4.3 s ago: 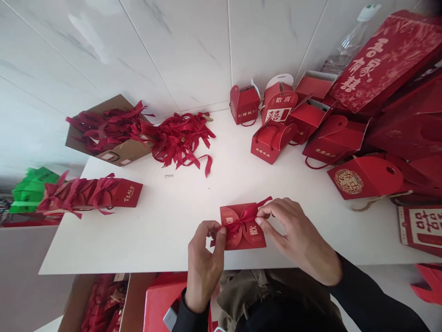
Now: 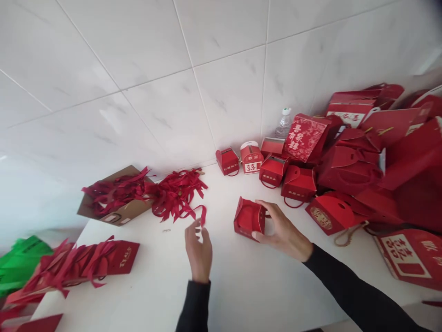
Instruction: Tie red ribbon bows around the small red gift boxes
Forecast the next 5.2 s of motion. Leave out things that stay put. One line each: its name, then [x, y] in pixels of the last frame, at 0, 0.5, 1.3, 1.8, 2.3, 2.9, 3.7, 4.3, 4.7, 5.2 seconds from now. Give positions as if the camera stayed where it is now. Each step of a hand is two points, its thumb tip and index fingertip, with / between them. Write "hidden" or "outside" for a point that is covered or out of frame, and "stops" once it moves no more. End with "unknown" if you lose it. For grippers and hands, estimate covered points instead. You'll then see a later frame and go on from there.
small red gift box with cord handles: [249, 219] [249, 266] stops
red satin ribbon: [202, 213] [195, 211] [233, 274] [228, 260] [229, 275] [235, 268] [280, 232] [275, 266] stops
thin red satin ribbon: hidden hidden hidden hidden hidden hidden [186, 193] [239, 205] [238, 214] [234, 219]
left hand: [202, 227]/[200, 220] [186, 205]/[185, 207] [203, 255]/[212, 272] [200, 263]/[209, 281] [215, 270]/[225, 286] [217, 263]/[226, 266] [189, 192]/[189, 193] [237, 232]/[242, 230] [233, 217]/[236, 222] [180, 212]/[179, 219]
right hand: [255, 229]/[255, 201] [263, 287]/[246, 235] [266, 283]/[267, 295] unknown

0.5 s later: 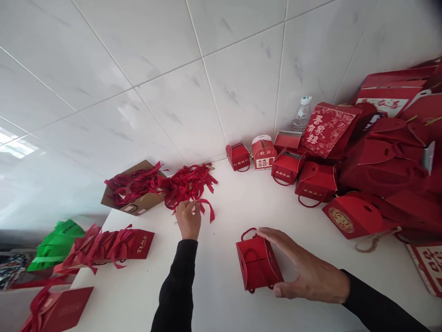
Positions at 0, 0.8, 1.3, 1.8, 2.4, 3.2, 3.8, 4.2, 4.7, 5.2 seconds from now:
red satin ribbon: [205, 205] [242, 271] [237, 257] [238, 271] [244, 265] [293, 232] [287, 268] stops
thin red satin ribbon: hidden hidden hidden hidden hidden [197, 188] [249, 202] [248, 211] [244, 216] [229, 226]
left hand: [196, 199]/[196, 201] [212, 251]/[220, 267] [209, 258]/[217, 274] [224, 266]/[233, 281] [225, 258]/[235, 262] [199, 187]/[199, 187] [247, 230]/[252, 229] [243, 214]/[245, 220] [190, 207]/[189, 212] [188, 199]/[180, 192]
right hand: [272, 286]/[256, 233] [276, 285]/[277, 296] unknown

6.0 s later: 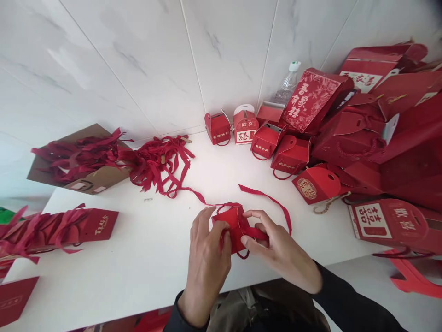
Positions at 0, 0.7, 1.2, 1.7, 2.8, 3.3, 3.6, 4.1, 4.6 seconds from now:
small red gift box with cord handles: [231, 229] [235, 230] [234, 229] [233, 228] [232, 232] [236, 232] [242, 228] [239, 238] [240, 240]
red satin ribbon: [266, 231] [255, 221] [256, 226] [260, 220] [272, 206] [275, 203] [214, 232] [208, 224] [228, 233]
left hand: [222, 230]/[231, 227] [229, 241]/[224, 218] [232, 233]/[237, 221] [230, 228]/[235, 228] [217, 234]/[217, 226] [224, 234]/[224, 237] [200, 231]/[202, 235] [174, 231]/[170, 225] [230, 242]/[219, 241]
right hand: [242, 236]/[242, 217] [256, 213]/[257, 218] [255, 217]/[253, 219] [246, 221]/[244, 221] [229, 225]/[231, 236] [230, 226]/[232, 235] [252, 213]/[244, 204] [262, 243]/[256, 212] [269, 218]/[266, 213]

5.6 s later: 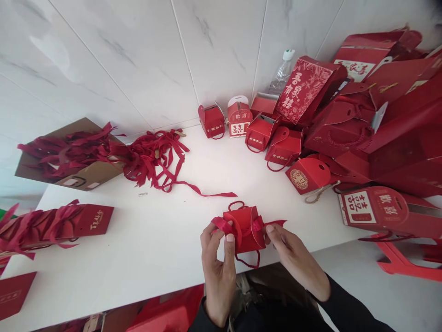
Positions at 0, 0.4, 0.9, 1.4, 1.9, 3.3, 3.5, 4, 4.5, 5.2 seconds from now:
small red gift box with cord handles: [244, 230] [244, 229] [245, 226] [247, 231] [251, 232] [253, 228] [252, 226] [253, 225] [257, 222] [256, 219]
red satin ribbon: [227, 225] [226, 224] [244, 217] [243, 212] [232, 216] [242, 214] [243, 213] [245, 213] [251, 214] [256, 214]
left hand: [229, 235]/[233, 226] [230, 232]/[235, 230] [238, 223]/[243, 228] [250, 229]/[255, 230] [249, 220]/[253, 218] [240, 219]/[243, 218] [239, 219]/[242, 222] [239, 221]/[242, 227] [244, 224]/[248, 230] [244, 225]/[247, 231]
right hand: [265, 225]/[267, 245] [254, 222]/[252, 213] [260, 218]/[253, 206] [252, 216]/[247, 212] [256, 220]/[230, 214] [249, 217]/[247, 221] [251, 210]/[249, 215] [251, 203]/[253, 212] [268, 210]/[276, 212] [290, 191]/[293, 199]

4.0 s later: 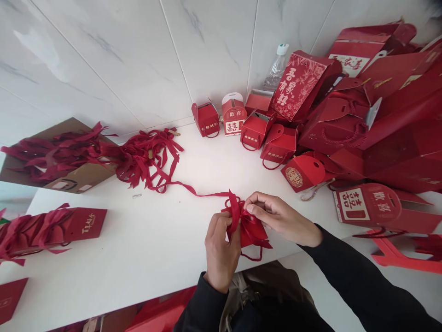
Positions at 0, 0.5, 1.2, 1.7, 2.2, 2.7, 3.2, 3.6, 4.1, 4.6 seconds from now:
small red gift box with cord handles: [248, 226] [252, 223] [251, 220] [250, 220] [243, 215] [250, 213] [247, 216] [245, 212] [244, 206] [248, 212]
red satin ribbon: [240, 214] [246, 214] [251, 215] [248, 213] [242, 211] [248, 207] [244, 211] [243, 204] [244, 194] [235, 192]
left hand: [234, 222]/[237, 228] [239, 225]/[243, 231] [239, 226]/[242, 231] [235, 223]/[236, 230] [209, 220]/[217, 210] [227, 217]/[233, 217] [217, 219]/[226, 219] [226, 211]/[228, 213] [241, 201]/[239, 202] [248, 202]/[249, 207]
right hand: [245, 204]/[247, 212] [262, 210]/[271, 212] [283, 191]/[288, 198] [277, 193]/[284, 201] [279, 194]/[281, 193] [266, 197]/[261, 204] [258, 197]/[258, 203] [256, 191]/[256, 191] [256, 187]/[258, 191] [241, 197]/[236, 201]

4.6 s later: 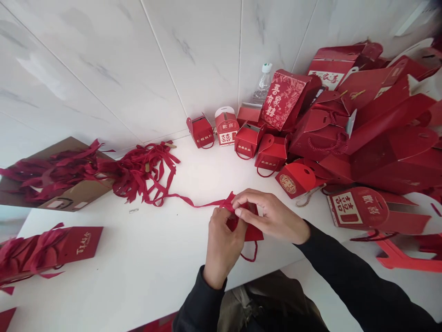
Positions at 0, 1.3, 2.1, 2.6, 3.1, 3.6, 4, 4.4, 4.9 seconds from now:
small red gift box with cord handles: [244, 222] [250, 224] [253, 220] [249, 217] [249, 216] [249, 213] [253, 224] stops
red satin ribbon: [231, 203] [242, 205] [245, 201] [247, 212] [244, 196] [248, 205] [249, 214] stops
left hand: [244, 213]/[246, 217] [242, 208]/[242, 208] [239, 206]/[244, 219] [208, 208]/[214, 216] [243, 197]/[243, 196] [231, 192]/[232, 194] [231, 216]/[224, 208] [228, 209]/[227, 208] [237, 206]/[236, 204]
right hand: [237, 208]/[232, 212] [248, 213]/[240, 207] [252, 201]/[242, 198] [268, 194]/[265, 195] [252, 199]/[245, 195] [271, 193]/[269, 199] [263, 195]/[290, 208] [272, 200]/[281, 205] [271, 211]/[276, 214]

